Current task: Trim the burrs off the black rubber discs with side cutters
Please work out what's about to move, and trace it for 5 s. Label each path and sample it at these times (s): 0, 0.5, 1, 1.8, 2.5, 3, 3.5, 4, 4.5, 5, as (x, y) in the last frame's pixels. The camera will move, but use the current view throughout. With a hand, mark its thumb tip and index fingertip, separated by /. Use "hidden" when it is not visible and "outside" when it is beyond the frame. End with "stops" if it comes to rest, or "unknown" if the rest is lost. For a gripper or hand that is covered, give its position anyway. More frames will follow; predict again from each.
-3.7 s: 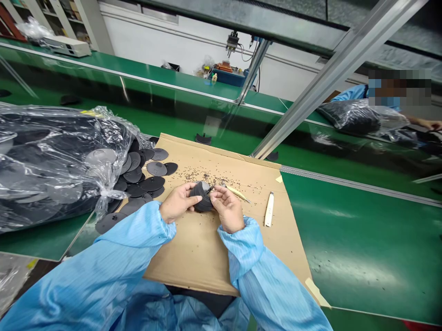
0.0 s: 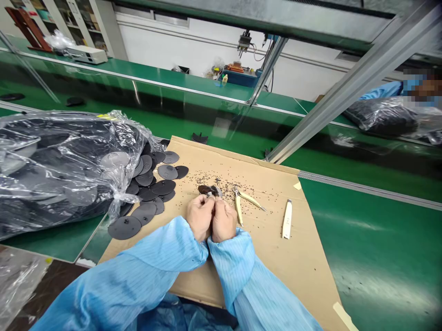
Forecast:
black oval disc: (205, 190) (204, 185) (203, 189) (212, 202) (225, 191) (222, 193) (218, 194) (220, 198) stops
left hand: (216, 196)/(211, 205) (213, 194)/(210, 204) (212, 193)/(214, 202) (215, 193)/(213, 201) (209, 195)/(215, 196) (210, 193)/(210, 207) (208, 191)/(206, 209) stops
right hand: (218, 196)/(213, 210) (217, 193)/(210, 206) (224, 189)/(215, 203) (222, 202)/(219, 196) (222, 199)/(222, 198) (221, 200)/(215, 197) (219, 205)/(211, 197) (220, 201)/(217, 200) (220, 206)/(211, 198) (220, 203)/(214, 199)

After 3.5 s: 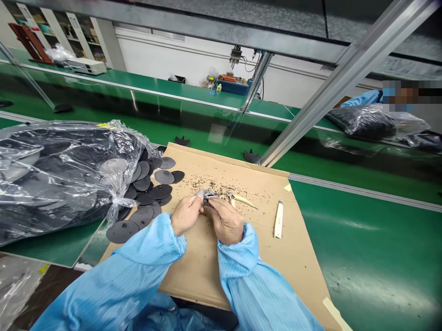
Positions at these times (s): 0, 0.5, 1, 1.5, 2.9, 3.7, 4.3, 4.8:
curved black plastic bracket: (206, 196) (209, 198) (207, 196) (208, 198) (221, 197) (238, 189) (261, 190) (261, 190)
black oval disc: (213, 197) (215, 201) (214, 199) (215, 201) (206, 196) (206, 196) (202, 195) (226, 194)
curved black plastic bracket: (182, 141) (182, 141) (182, 141) (182, 141) (176, 137) (199, 158) (202, 194) (196, 193)
left hand: (203, 194)/(201, 210) (206, 199)/(200, 214) (204, 198)/(199, 213) (203, 197)/(201, 213) (177, 136)/(166, 130) (197, 165)/(191, 163) (198, 192)/(194, 183) (195, 187)/(197, 186)
right hand: (213, 206)/(205, 199) (214, 203)/(211, 202) (214, 207)/(205, 200) (214, 204)/(209, 201) (227, 197)/(225, 193) (250, 188)/(251, 185) (203, 197)/(206, 188) (227, 187)/(225, 190)

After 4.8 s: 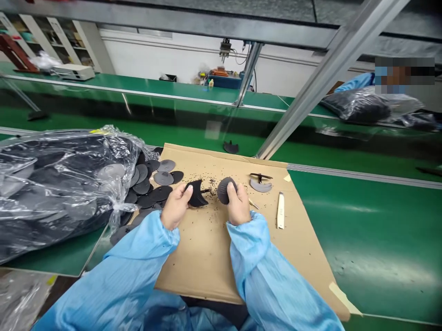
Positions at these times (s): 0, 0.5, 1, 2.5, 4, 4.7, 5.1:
black oval disc: (227, 190) (204, 194) (203, 194) (200, 195) (192, 189) stops
curved black plastic bracket: (196, 193) (197, 200) (194, 197) (204, 201) (195, 194) stops
yellow-handled side cutters: (251, 203) (251, 203) (251, 203) (251, 203) (212, 198) stops
left hand: (196, 186)/(197, 186) (200, 192)/(201, 190) (202, 195)/(200, 186) (200, 194)/(202, 195) (191, 185)/(190, 187) (190, 186)/(190, 189) (194, 188)/(191, 184)
right hand: (227, 183)/(225, 187) (207, 197)/(209, 187) (208, 198)/(206, 187) (206, 204)/(197, 198) (206, 201)/(206, 187) (208, 200)/(208, 188) (208, 201)/(205, 192)

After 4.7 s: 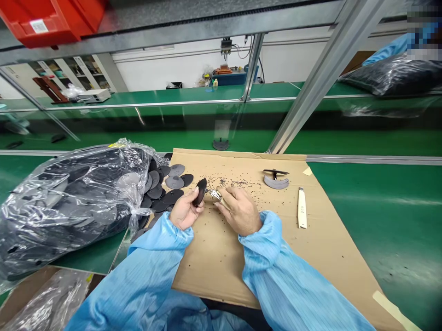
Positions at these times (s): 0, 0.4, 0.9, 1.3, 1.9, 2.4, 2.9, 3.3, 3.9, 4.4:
black oval disc: (200, 191) (201, 189) (195, 199) (197, 202) (197, 203) (200, 190) (194, 145) (177, 134) (155, 138) (155, 138)
curved black plastic bracket: (201, 195) (203, 194) (199, 201) (200, 204) (200, 204) (201, 193) (196, 149) (177, 135) (155, 139) (155, 139)
curved black plastic bracket: (220, 144) (220, 144) (220, 144) (220, 144) (220, 144) (220, 144) (220, 144) (220, 144) (214, 136) (189, 190)
yellow-handled side cutters: (220, 199) (219, 201) (215, 206) (214, 210) (211, 211) (230, 197) (240, 189) (240, 187) (235, 188) (221, 198)
left hand: (199, 189)/(199, 191) (202, 190)/(199, 186) (197, 186)/(198, 185) (199, 186)/(198, 189) (199, 186)/(200, 191) (196, 185)/(194, 180) (189, 150)/(185, 143) (173, 137)/(176, 132) (217, 141)/(212, 137) (194, 182)/(194, 183)
right hand: (217, 201)/(217, 189) (217, 202)/(214, 193) (213, 209)/(209, 196) (210, 215)/(206, 201) (212, 213)/(207, 203) (220, 197)/(218, 189) (235, 185)/(230, 184) (235, 185)/(229, 183) (231, 186)/(227, 183) (219, 200)/(219, 189)

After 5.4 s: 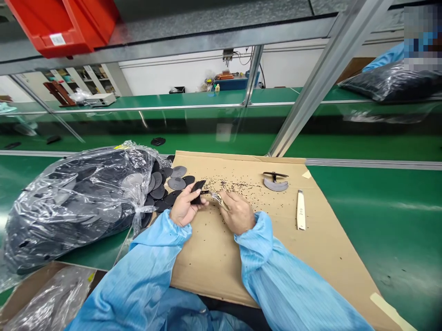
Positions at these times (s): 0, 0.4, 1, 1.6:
yellow-handled side cutters: (219, 200) (223, 200) (210, 208) (210, 211)
right hand: (222, 202)/(216, 194) (220, 202)/(217, 194) (210, 212)/(206, 202) (213, 214)/(207, 210)

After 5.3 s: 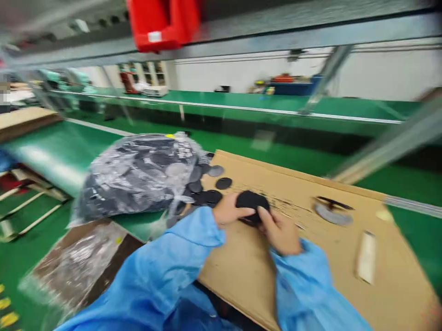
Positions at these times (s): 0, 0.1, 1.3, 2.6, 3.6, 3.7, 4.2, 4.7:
curved black plastic bracket: (251, 215) (252, 219) (244, 212) (243, 204) (227, 147) stops
black oval disc: (252, 204) (256, 208) (245, 208) (241, 205) (227, 146) stops
left hand: (263, 214)/(262, 202) (261, 212)/(260, 202) (259, 208)/(254, 211) (251, 210)/(250, 211) (266, 157)/(264, 146) (312, 182)/(305, 176) (359, 230)/(362, 222) (332, 202)/(355, 203)

